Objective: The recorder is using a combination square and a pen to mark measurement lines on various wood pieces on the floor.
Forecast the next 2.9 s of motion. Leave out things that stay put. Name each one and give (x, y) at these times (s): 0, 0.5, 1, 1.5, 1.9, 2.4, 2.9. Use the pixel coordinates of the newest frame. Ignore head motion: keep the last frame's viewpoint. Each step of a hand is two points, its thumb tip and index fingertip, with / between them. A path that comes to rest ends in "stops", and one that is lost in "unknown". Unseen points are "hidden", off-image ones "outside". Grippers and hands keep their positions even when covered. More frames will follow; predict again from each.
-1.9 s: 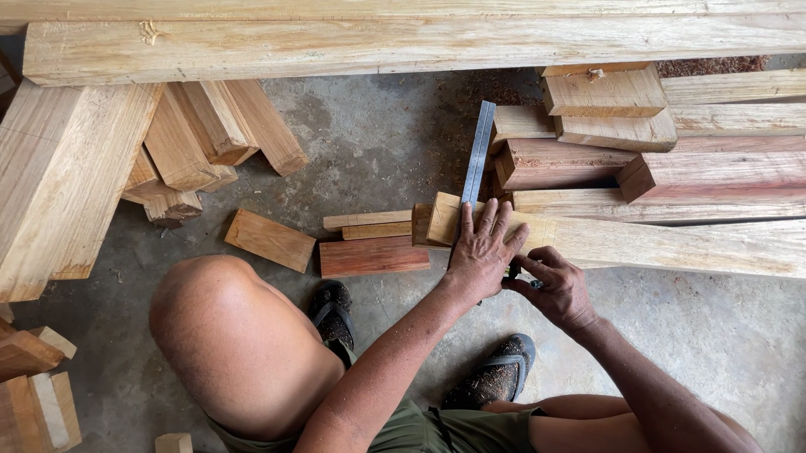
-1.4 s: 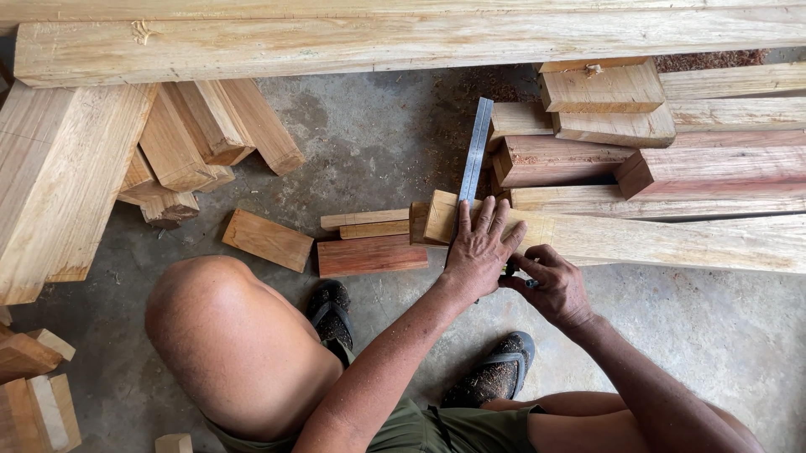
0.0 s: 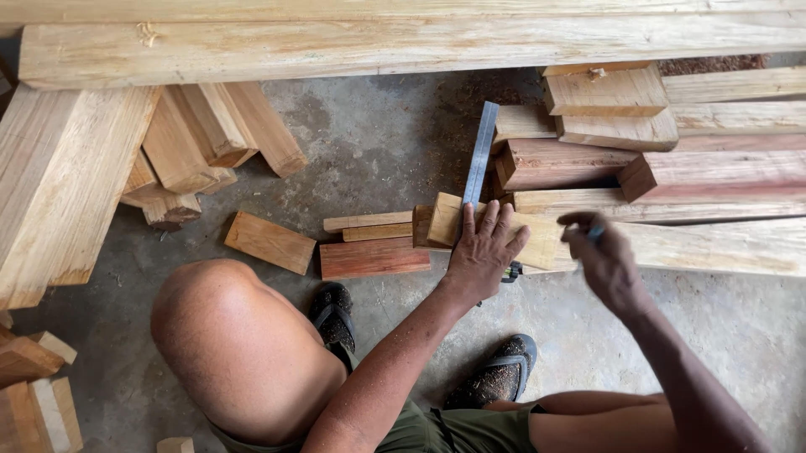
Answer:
combination square with steel blade: (472, 195) (473, 183) (472, 186) (466, 194) (465, 209) (441, 196) (395, 214)
blue pen: (591, 234) (485, 204) (456, 205) (461, 187) (463, 185) (564, 186) (503, 242)
left hand: (492, 263)/(528, 226) (486, 279)/(509, 238) (489, 276)/(507, 242) (486, 280)/(515, 243) (485, 282)/(521, 235) (435, 214)/(431, 180) (430, 272)/(421, 237)
right hand: (558, 240)/(556, 228) (471, 212)/(472, 206) (448, 220)/(465, 208) (451, 201)/(461, 196) (462, 185)/(467, 181) (556, 177)/(557, 169) (495, 278)/(511, 218)

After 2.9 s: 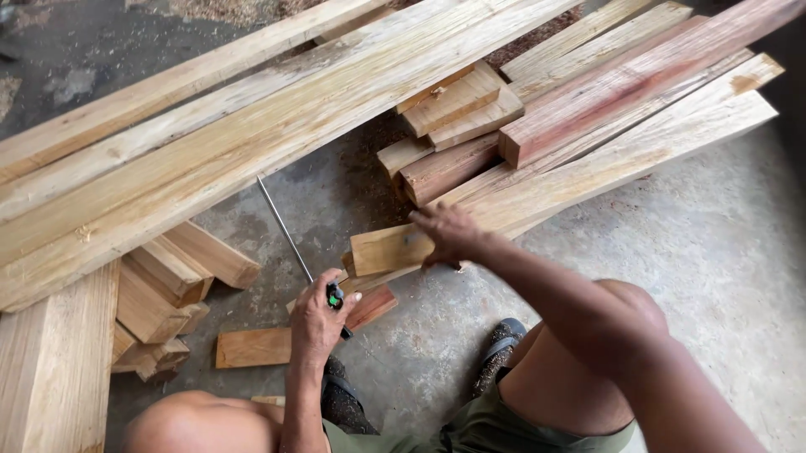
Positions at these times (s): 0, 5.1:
combination square with steel blade: (302, 264) (445, 204)
blue pen: (413, 237) (453, 203)
right hand: (423, 269)/(408, 215) (448, 220)/(443, 206)

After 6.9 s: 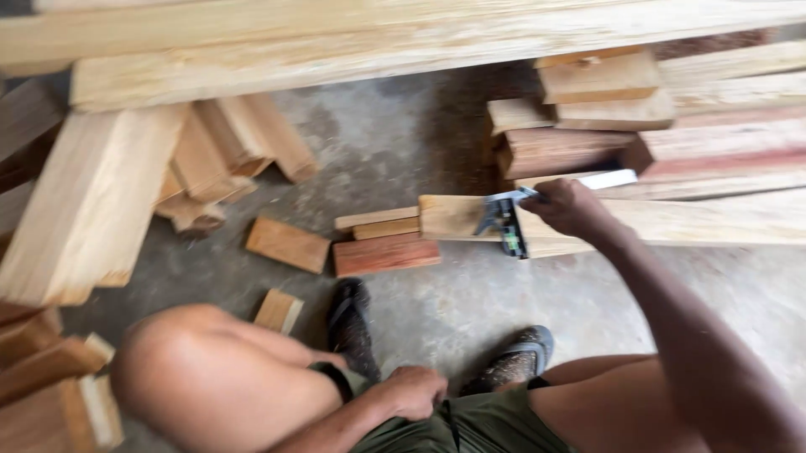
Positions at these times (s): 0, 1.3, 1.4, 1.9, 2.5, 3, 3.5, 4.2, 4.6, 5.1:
combination square with steel blade: (535, 198) (534, 206) (544, 209) (627, 197) (763, 206) (759, 206) (654, 175) (506, 218) (516, 218) (515, 216)
blue pen: hidden hidden hidden (667, 255) (742, 293) (736, 291) (657, 263) (519, 296) stops
short pale wood block: (377, 216) (383, 207) (379, 194) (420, 176) (465, 195) (475, 232) (456, 228) (483, 222) stops
left hand: (430, 398)/(431, 395) (375, 214)/(368, 207) (369, 198)/(361, 191) (408, 167)/(400, 167) (465, 185)/(454, 186) (442, 262)/(450, 233) (457, 261)/(470, 196) (510, 252)/(504, 206) (502, 266)/(517, 235) (500, 253)/(515, 243)
right hand: (521, 202)/(542, 205) (526, 256)/(535, 226) (539, 252)/(548, 230) (666, 230)/(650, 222) (764, 271)/(747, 241) (751, 271)/(743, 249) (658, 234)/(653, 212) (515, 273)/(508, 260) (519, 272)/(511, 257) (523, 269)/(514, 251)

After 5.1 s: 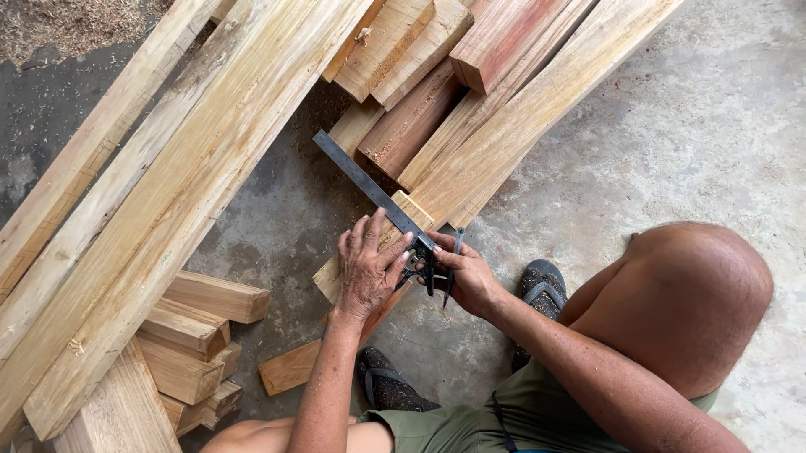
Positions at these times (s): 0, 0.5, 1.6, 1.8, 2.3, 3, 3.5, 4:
blue pen: (453, 264) (454, 264) (454, 263) (452, 263) (474, 215) (417, 203) (443, 226) (449, 251)
right hand: (438, 248)/(425, 235) (438, 248)/(425, 238) (440, 246)/(426, 237) (438, 247)/(425, 237) (459, 200)/(450, 206) (411, 209)/(400, 199) (436, 235)/(422, 227) (435, 242)/(428, 240)

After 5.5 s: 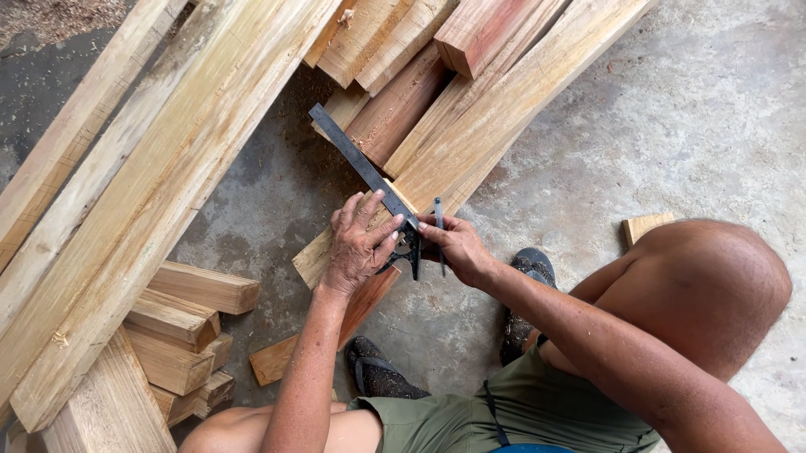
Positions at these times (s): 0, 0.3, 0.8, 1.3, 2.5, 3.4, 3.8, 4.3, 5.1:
combination square with steel blade: (377, 186) (378, 187) (374, 184) (374, 183) (373, 184) (274, 271) (319, 237) (343, 226) (332, 218)
blue pen: (440, 233) (442, 169) (410, 178) (444, 209) (441, 210) (369, 308) (392, 281) (406, 251) (406, 246)
short pale wood block: (354, 232) (352, 230) (349, 235) (351, 234) (350, 236) (334, 241) (334, 241) (355, 218) (352, 224)
left hand: (395, 234)/(402, 219) (395, 238)/(400, 220) (396, 240)/(401, 222) (398, 240)/(402, 220) (396, 236)/(400, 218) (281, 283)/(290, 275) (330, 253)/(339, 248) (316, 243)/(296, 228) (389, 233)/(374, 201)
right hand: (424, 223)/(415, 223) (420, 168)/(420, 173) (396, 184)/(392, 175) (434, 224)/(429, 216) (429, 216)/(432, 226) (369, 314)/(344, 276) (393, 286)/(368, 253) (409, 248)/(382, 230) (415, 248)/(385, 226)

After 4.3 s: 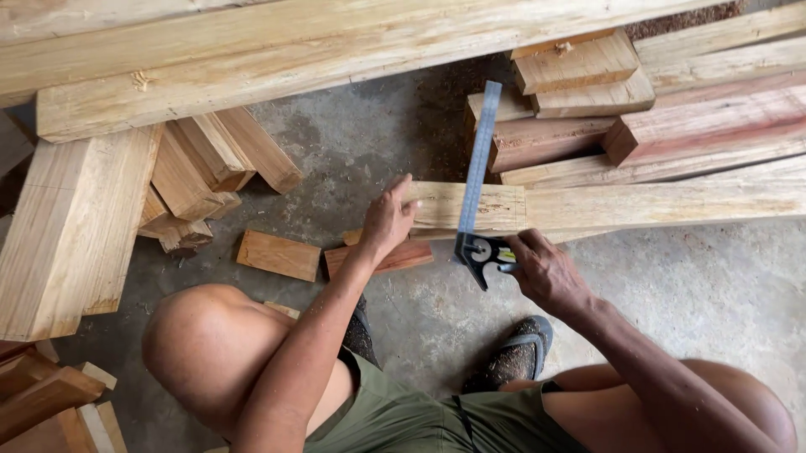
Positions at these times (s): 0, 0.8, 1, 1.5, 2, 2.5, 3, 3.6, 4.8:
combination square with steel blade: (470, 208) (452, 193) (453, 194) (451, 184) stops
blue pen: (508, 268) (502, 263) (507, 265) (511, 262) (512, 262) (513, 261) (514, 261) (513, 262) (442, 185)
left hand: (418, 201)/(406, 175) (488, 242)/(500, 208) (489, 245)/(501, 208) (492, 251)/(511, 203) (494, 258)/(510, 203) (492, 256)/(511, 202) (495, 260)/(511, 203) (493, 258)/(511, 203) (487, 252)/(497, 220)
right hand: (510, 267)/(504, 237) (504, 269)/(500, 235) (506, 268)/(501, 235) (503, 268)/(501, 236) (505, 267)/(502, 235) (504, 267)/(502, 235) (505, 268)/(502, 235) (507, 266)/(502, 234) (433, 197)/(445, 185)

